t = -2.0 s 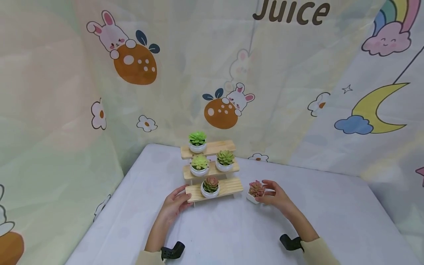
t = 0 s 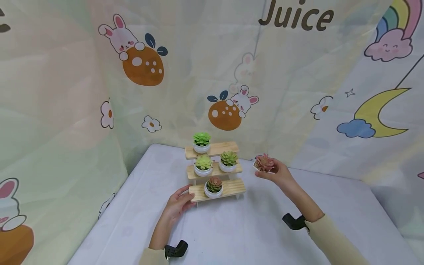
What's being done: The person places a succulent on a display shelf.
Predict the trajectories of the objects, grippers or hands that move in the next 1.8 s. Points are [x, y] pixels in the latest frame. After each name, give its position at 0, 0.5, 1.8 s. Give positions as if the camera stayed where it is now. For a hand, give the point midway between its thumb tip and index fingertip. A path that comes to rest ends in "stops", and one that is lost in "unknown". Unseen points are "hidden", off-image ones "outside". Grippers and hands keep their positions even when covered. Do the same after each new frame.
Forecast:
pink succulent in white square pot: [264, 165] [256, 150] [233, 137]
right hand: [261, 167] [253, 152] [231, 139]

